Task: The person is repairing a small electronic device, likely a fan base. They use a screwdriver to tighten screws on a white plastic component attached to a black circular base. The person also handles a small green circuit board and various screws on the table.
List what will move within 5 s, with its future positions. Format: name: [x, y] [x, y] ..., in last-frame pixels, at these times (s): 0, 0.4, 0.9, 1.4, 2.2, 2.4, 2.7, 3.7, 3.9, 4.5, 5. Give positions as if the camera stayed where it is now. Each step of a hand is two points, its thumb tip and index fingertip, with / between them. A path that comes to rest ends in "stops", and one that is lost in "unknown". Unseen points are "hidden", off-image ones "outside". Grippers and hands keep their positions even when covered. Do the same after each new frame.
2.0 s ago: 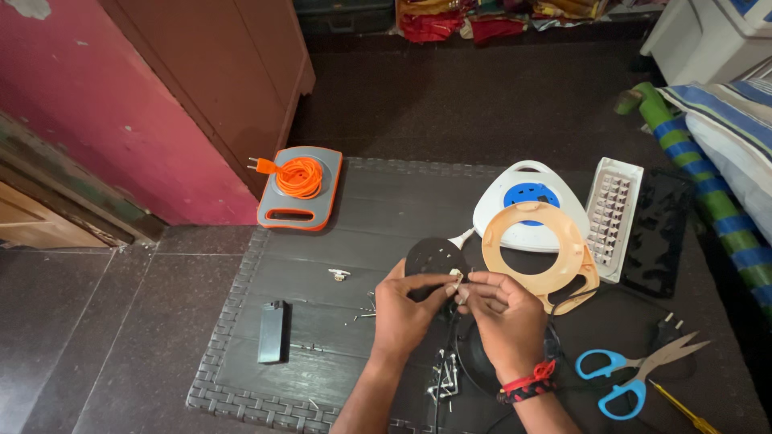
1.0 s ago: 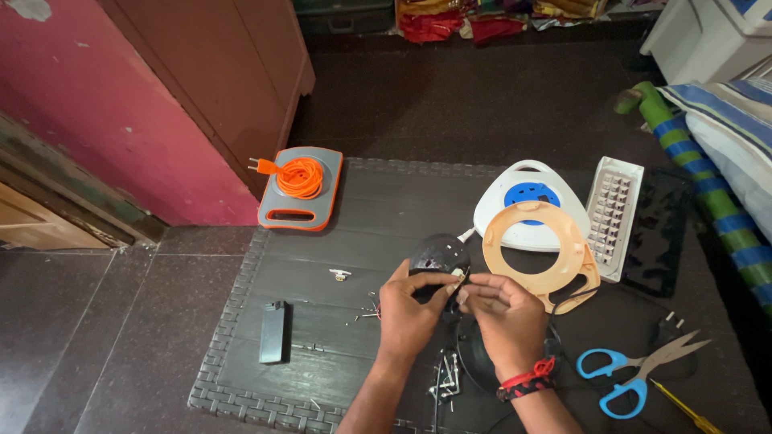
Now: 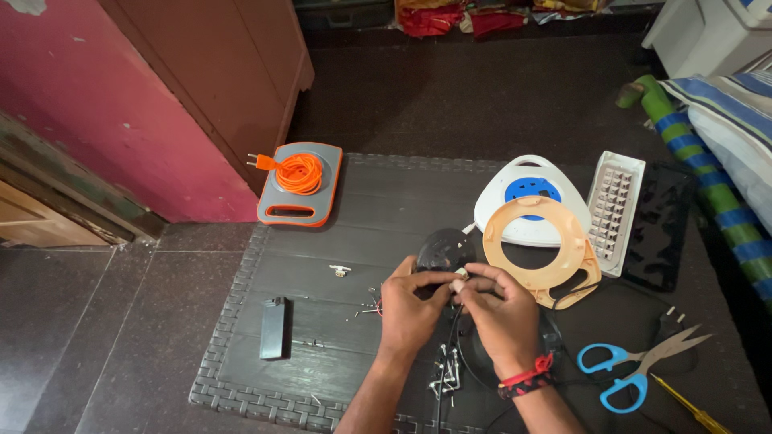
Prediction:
right hand: [460, 288]/[465, 269] [465, 290]/[465, 269] [471, 283]/[469, 272] [482, 280]/[477, 279] [470, 280]/[458, 288] [453, 287]/[451, 296] [458, 291]/[460, 282] [460, 284]/[462, 270] [458, 287]/[458, 271] [464, 284]/[464, 278] [458, 285]/[456, 277]

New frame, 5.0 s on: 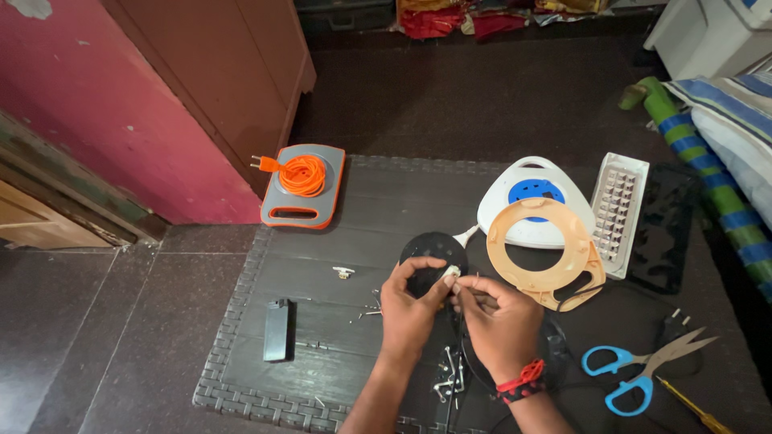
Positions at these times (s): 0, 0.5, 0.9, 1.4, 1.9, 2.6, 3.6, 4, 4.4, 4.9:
black round socket plate with white switch: [433, 265] [432, 265] [438, 270] [433, 269] [430, 272] [434, 269] [416, 318] [409, 292] [414, 307] [465, 293]
black power cord: [458, 354] [459, 355] [465, 356] [463, 358] [460, 359] [463, 360] [496, 419] [489, 425] [495, 388] [507, 395]
left hand: [450, 278]/[444, 268] [447, 278]/[442, 267] [450, 284]/[449, 273] [446, 280]/[441, 270] [444, 283]/[438, 274] [444, 286]/[435, 281] [368, 287]/[411, 309] [419, 302]/[408, 267] [402, 267]/[404, 283] [422, 270]/[456, 299]
right hand: [461, 287]/[459, 279] [462, 287]/[459, 282] [464, 290]/[457, 294] [454, 292]/[459, 281] [451, 298]/[457, 287] [456, 294]/[450, 298] [442, 318]/[447, 318] [441, 310]/[442, 306] [451, 315]/[445, 323] [496, 284]/[495, 281]

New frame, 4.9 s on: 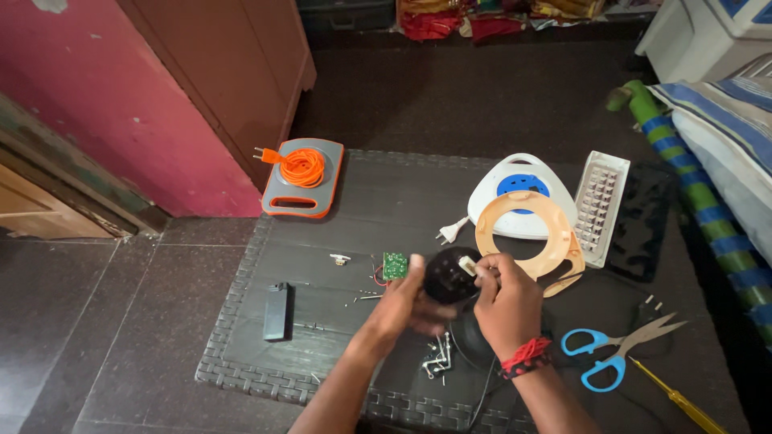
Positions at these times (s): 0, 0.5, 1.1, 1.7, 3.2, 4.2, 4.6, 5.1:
black round socket plate with white switch: [454, 276] [439, 319] [451, 255] [427, 277] [418, 273] [426, 280] stops
black power cord: [491, 370] [490, 373] [493, 361] [487, 364] [470, 348] [469, 355] [463, 357] [460, 358]
left hand: [414, 254]/[446, 283] [435, 270]/[460, 317] [446, 288]/[421, 220] [403, 262]/[417, 251] [412, 253]/[413, 246] [423, 260]/[425, 253] stops
right hand: [483, 268]/[481, 265] [454, 287]/[454, 281] [486, 271]/[481, 263] [460, 288]/[455, 292] [486, 260]/[477, 266] [466, 273]/[465, 257] [460, 279]/[457, 276] [464, 282]/[455, 257]

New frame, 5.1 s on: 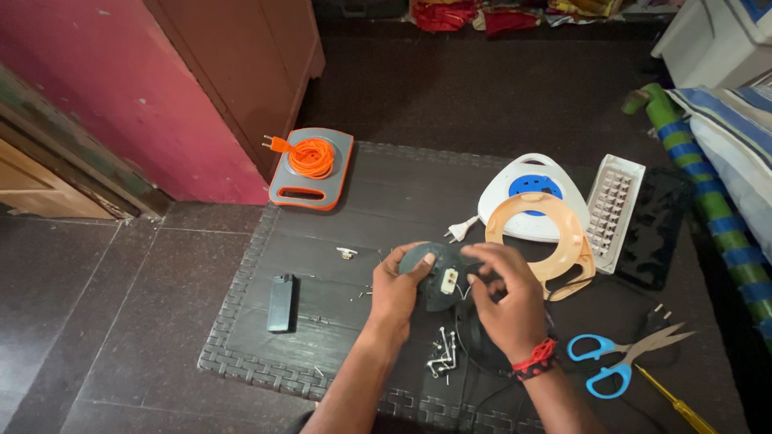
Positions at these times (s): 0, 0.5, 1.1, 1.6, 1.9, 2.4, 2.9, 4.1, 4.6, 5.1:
black round socket plate with white switch: [432, 276] [430, 278] [432, 284] [409, 279] [378, 275] [398, 271] [414, 269] stops
black power cord: [467, 358] [462, 357] [459, 361] [438, 355] [424, 351] [436, 350] [446, 341] stops
left hand: [430, 257]/[430, 249] [435, 264]/[434, 249] [439, 267]/[436, 252] [406, 262]/[403, 246] [378, 255]/[376, 242] [397, 250]/[397, 241] [411, 252]/[396, 226] [424, 253]/[411, 223] [425, 255]/[415, 230] [424, 254]/[415, 236]
right hand: [475, 282]/[468, 256] [461, 287]/[459, 278] [466, 288]/[466, 282] [491, 265]/[494, 265] [472, 280]/[469, 277] [449, 271]/[445, 264] [458, 271]/[451, 270] [458, 274]/[459, 270] [456, 277]/[458, 275] [454, 278]/[454, 270]

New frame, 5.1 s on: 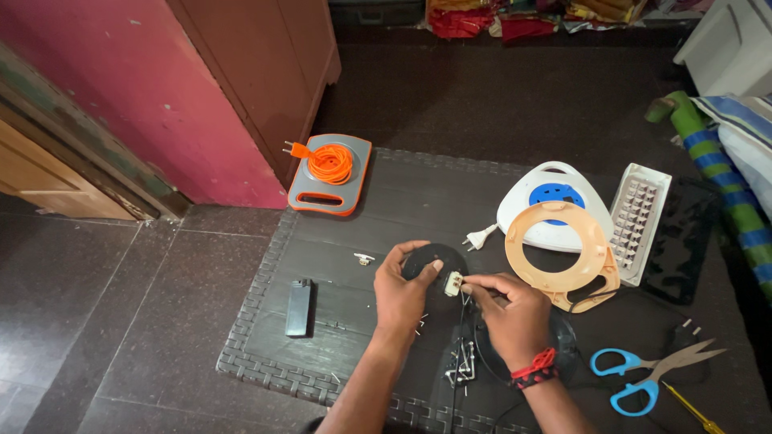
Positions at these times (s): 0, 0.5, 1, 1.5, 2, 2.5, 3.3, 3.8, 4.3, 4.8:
left hand: [439, 263]/[430, 244] [440, 269]/[433, 249] [442, 268]/[434, 249] [443, 270]/[435, 251] [449, 274]/[441, 253] [454, 278]/[446, 257] [437, 271]/[430, 254] [437, 268]/[428, 251] stops
right hand: [469, 288]/[469, 280] [473, 298]/[466, 262] [465, 295]/[463, 293] [463, 298]/[459, 278] [457, 298]/[456, 283] [464, 293]/[461, 291] [469, 296]/[463, 288] [459, 296]/[457, 290] [455, 305]/[454, 297] [448, 307]/[451, 293]

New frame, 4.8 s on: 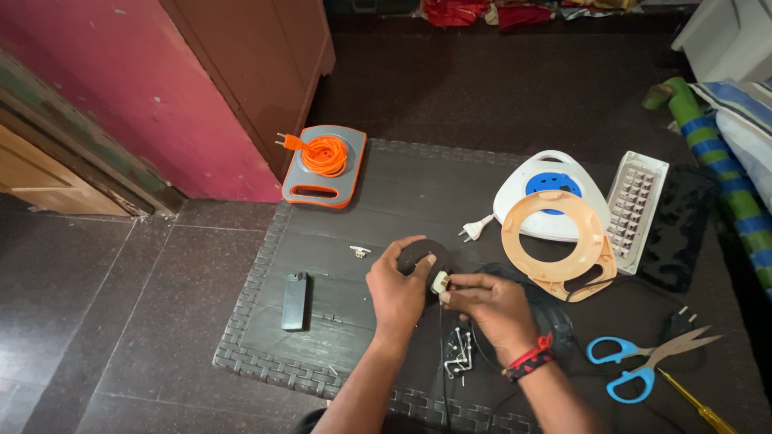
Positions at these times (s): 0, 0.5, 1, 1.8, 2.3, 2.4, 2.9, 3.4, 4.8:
black round socket plate with white switch: [423, 272] [422, 271] [428, 277] [431, 282] [428, 281] [428, 281] [434, 280] [441, 273] [442, 267]
black power cord: [443, 353] [455, 353] [456, 357] [457, 360] [458, 359] [458, 359] [461, 359] [464, 355] [462, 352]
left hand: [430, 256]/[421, 239] [428, 253]/[420, 239] [435, 261]/[429, 245] [436, 265]/[430, 249] [433, 265]/[426, 249] [432, 265]/[426, 249] [417, 256]/[431, 259] [444, 284]/[445, 258] [441, 283]/[439, 258]
right hand: [445, 298]/[448, 284] [460, 285]/[452, 277] [461, 294]/[445, 265] [462, 296]/[445, 274] [463, 290]/[452, 280] [463, 299]/[437, 281] [465, 290]/[457, 266] [479, 282]/[461, 256] [474, 287]/[472, 285]

